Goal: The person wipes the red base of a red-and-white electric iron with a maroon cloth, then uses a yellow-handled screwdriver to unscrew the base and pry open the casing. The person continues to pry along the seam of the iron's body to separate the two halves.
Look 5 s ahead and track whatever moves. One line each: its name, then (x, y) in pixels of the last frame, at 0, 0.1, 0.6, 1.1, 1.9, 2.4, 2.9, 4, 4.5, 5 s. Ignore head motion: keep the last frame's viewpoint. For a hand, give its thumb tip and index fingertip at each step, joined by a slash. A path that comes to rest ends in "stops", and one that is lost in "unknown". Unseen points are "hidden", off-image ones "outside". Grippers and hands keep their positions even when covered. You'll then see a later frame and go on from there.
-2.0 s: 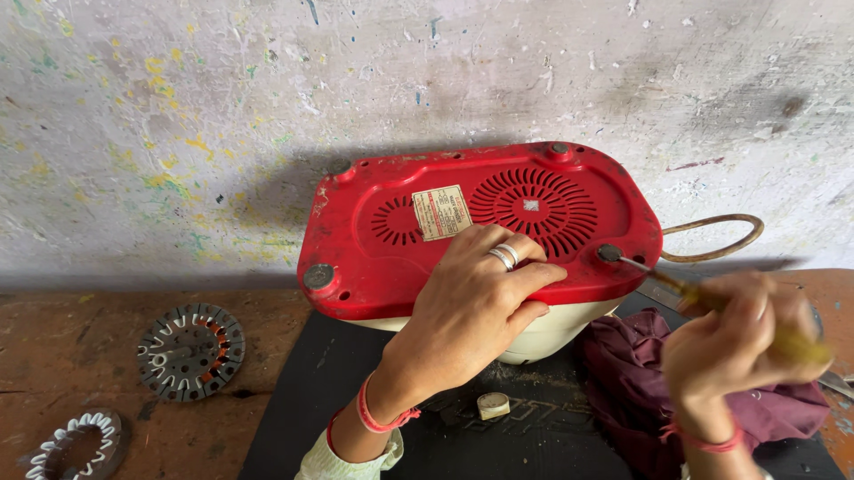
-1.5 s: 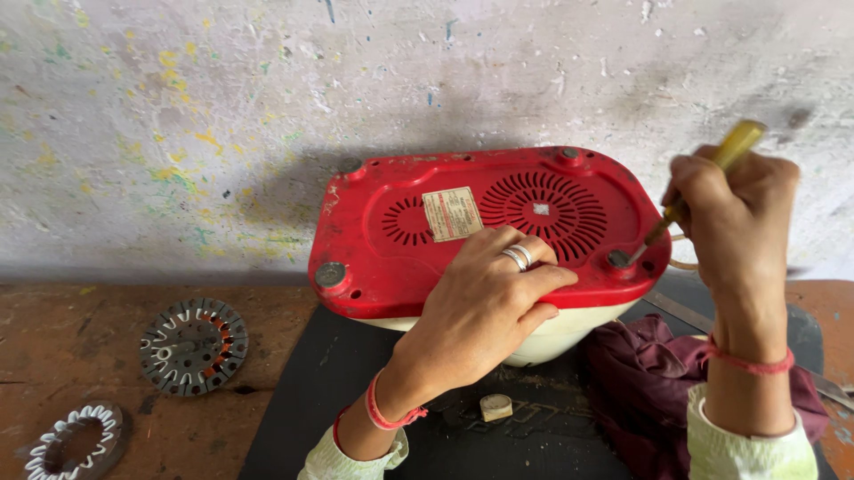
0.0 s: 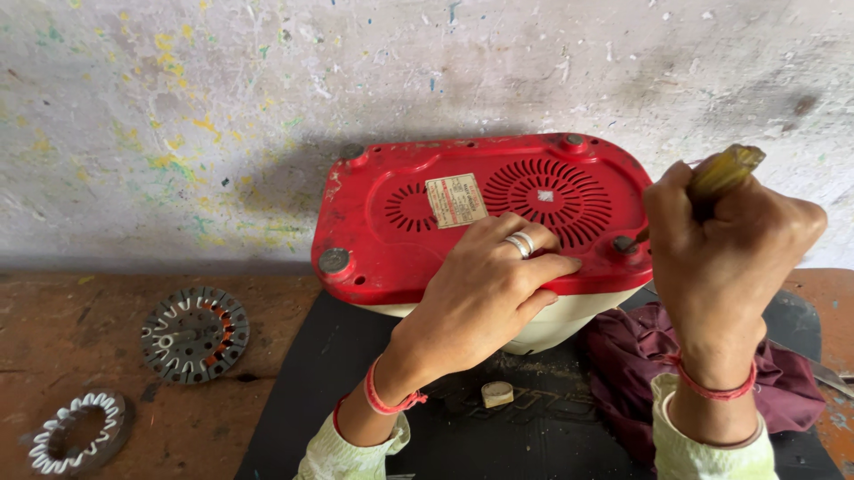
yellow-handled screwdriver: (697, 195) (705, 212) (643, 333) (744, 316) (741, 207) (748, 200) (737, 204) (753, 223) (676, 323) (769, 270)
left hand: (556, 298)/(568, 266) (554, 296)/(568, 265) (558, 294)/(576, 260) (621, 271)/(628, 213) (635, 284)/(622, 240) (637, 283)/(618, 245) (634, 285)/(618, 242) (626, 302)/(618, 249) (627, 284)/(622, 237) (635, 288)/(639, 238)
right hand: (690, 168)/(698, 235) (682, 180)/(686, 241) (640, 298)/(641, 301) (762, 298)/(733, 306) (751, 169)/(705, 206) (755, 164)/(716, 205) (747, 173)/(713, 209) (755, 187)/(722, 231) (698, 325)/(668, 301) (829, 270)/(751, 269)

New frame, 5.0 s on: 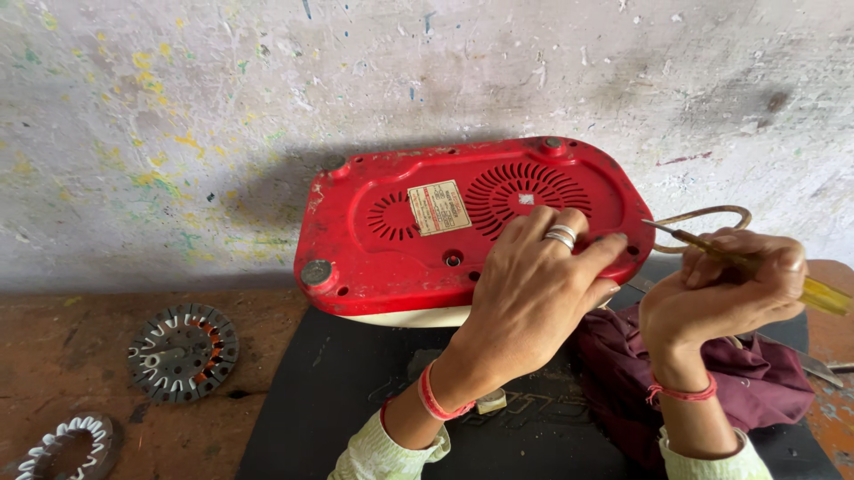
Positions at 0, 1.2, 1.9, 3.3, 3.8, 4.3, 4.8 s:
yellow-handled screwdriver: (747, 264) (693, 178) (689, 176) (659, 175) (692, 186) (652, 178) (690, 179)
left hand: (614, 288)/(616, 238) (613, 288)/(595, 231) (612, 287)/(599, 236) (615, 286)/(599, 228) (612, 287)/(603, 231) (613, 290)/(598, 239) (614, 287)/(595, 236)
right hand: (806, 262)/(731, 264) (681, 171)/(668, 181) (671, 170)/(659, 184) (657, 167)/(652, 160) (655, 191)/(684, 173) (651, 166)/(640, 160) (682, 168)/(683, 166)

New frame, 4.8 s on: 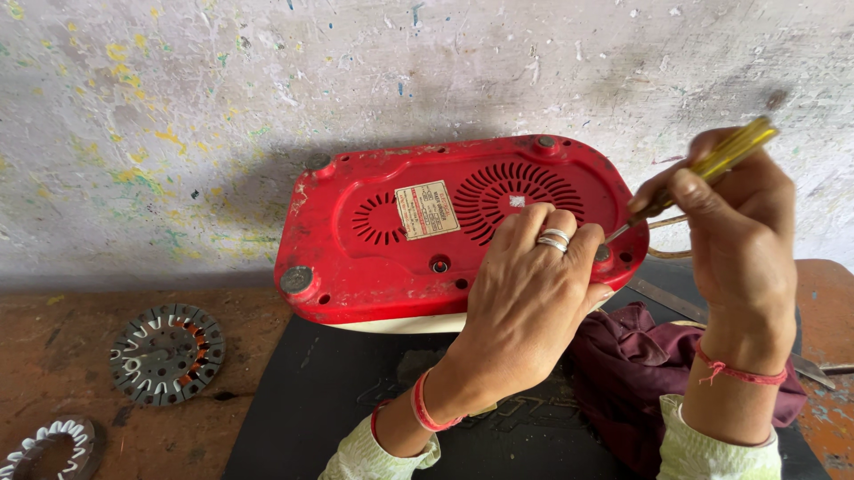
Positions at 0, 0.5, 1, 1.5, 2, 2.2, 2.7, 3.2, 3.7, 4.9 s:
yellow-handled screwdriver: (691, 181) (691, 188) (697, 212) (672, 257) (776, 273) (718, 267) (653, 253) (647, 263) (605, 363) (614, 305)
left hand: (610, 294)/(591, 240) (611, 293)/(589, 237) (608, 293)/(589, 232) (612, 287)/(590, 230) (501, 262)/(489, 233) (346, 226)/(327, 222) (299, 174)/(339, 168) (401, 299)/(418, 303) (503, 347)/(454, 296) (397, 307)/(382, 275)
right hand: (683, 170)/(684, 168) (654, 192)/(681, 170) (654, 213)/(686, 190) (629, 251)/(653, 240) (763, 257)/(731, 256) (708, 249)/(687, 262) (630, 248)/(622, 244) (623, 256)/(618, 250) (594, 330)/(607, 311) (583, 270)/(581, 245)

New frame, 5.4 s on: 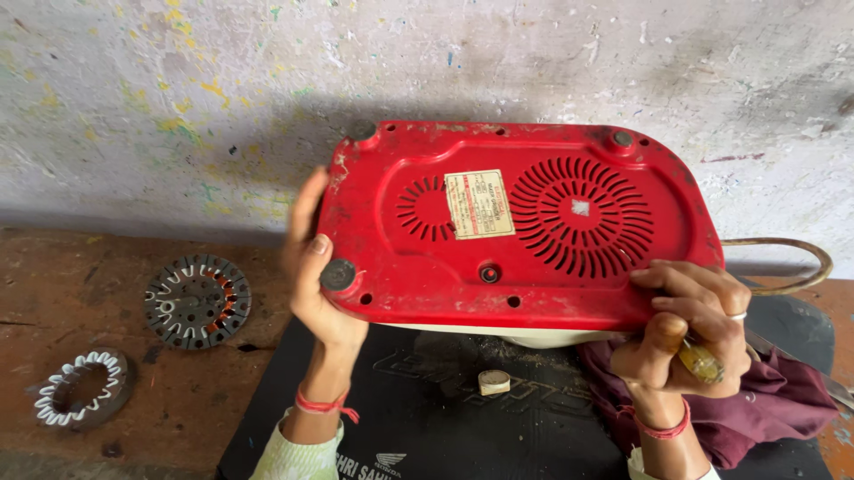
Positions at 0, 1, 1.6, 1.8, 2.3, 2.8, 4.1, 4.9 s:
red-and-white electric appliance (iron): (518, 233) (500, 253) (518, 256) (522, 267) (526, 261) stops
yellow-handled screwdriver: (691, 355) hidden (643, 201) (646, 229) (637, 257) (655, 235) (587, 234) (653, 244)
left hand: (318, 240)/(319, 174) (361, 382)/(347, 287) (305, 271)/(315, 246) (324, 237)/(341, 242) (371, 175)/(388, 191) (555, 332)/(545, 283) (529, 389)/(527, 290) (536, 398)/(518, 308)
right hand: (674, 311)/(673, 300) (650, 259)/(646, 250) (645, 211)/(643, 190) (644, 234)/(648, 216) (639, 260)/(646, 256) (631, 225)/(601, 231) (556, 254)/(544, 259) (624, 223)/(638, 217)

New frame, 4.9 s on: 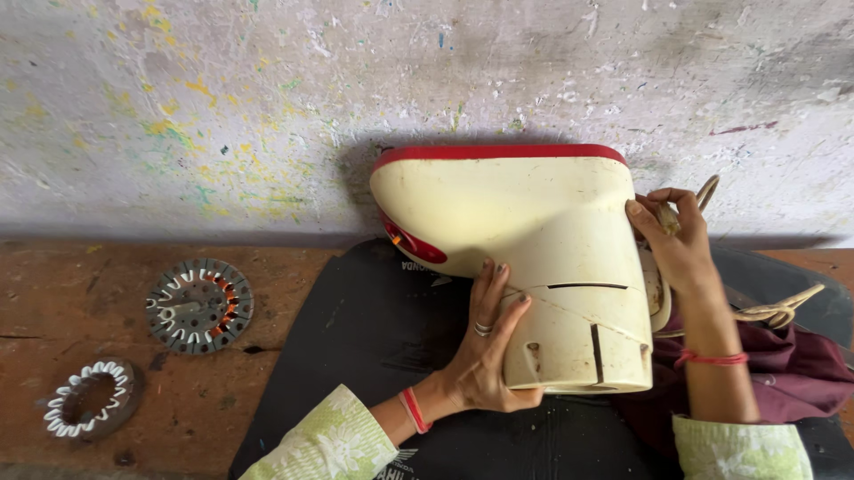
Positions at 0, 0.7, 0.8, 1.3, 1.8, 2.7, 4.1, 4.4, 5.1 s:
yellow-handled screwdriver: (663, 221) (712, 232) (682, 261) (668, 327) (701, 307) (726, 416) (668, 422) (702, 397) (716, 372)
left hand: (549, 386)/(526, 297) (534, 390)/(522, 291) (530, 390)/(523, 290) (536, 382)/(543, 323) (536, 385)/(543, 322) (534, 383)/(542, 322) (564, 363)/(584, 348) (559, 359)/(585, 349) (568, 362)/(606, 344)
right hand: (633, 202)/(647, 195) (678, 194)/(666, 182) (648, 222)/(631, 217) (637, 295)/(648, 308) (662, 292)/(667, 282) (688, 372)/(678, 364) (655, 375)/(657, 381) (678, 352)/(677, 370) (692, 325)/(683, 318)

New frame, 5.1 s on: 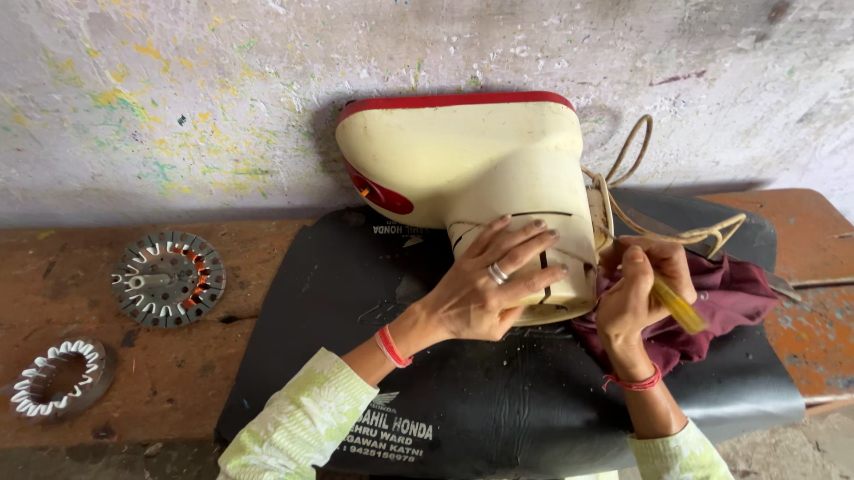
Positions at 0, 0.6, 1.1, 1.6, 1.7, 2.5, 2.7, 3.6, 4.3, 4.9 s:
red-and-white electric appliance (iron): (483, 189) (484, 203) (490, 193) (492, 193) (490, 195) (487, 193) (486, 194) (479, 199) (378, 211) (384, 211)
yellow-handled screwdriver: (657, 288) (640, 311) (643, 329) (641, 320) (639, 322) (634, 286) (641, 275) (624, 255) (528, 224) (587, 198)
left hand: (530, 294)/(562, 270) (542, 310)/(550, 272) (537, 306)/(563, 265) (538, 307)/(562, 262) (534, 306)/(561, 261) (473, 241)/(470, 215) (428, 217)/(410, 208) (364, 189)/(348, 166) (261, 234)/(221, 171) (502, 217)/(498, 213)
right hand: (635, 250)/(628, 245) (612, 275)/(623, 279) (613, 289)/(625, 292) (609, 284)/(620, 285) (613, 285)/(625, 285) (625, 248)/(625, 235) (626, 239)/(634, 227) (605, 228)/(600, 229) (510, 212)/(507, 212) (560, 198)/(548, 201)

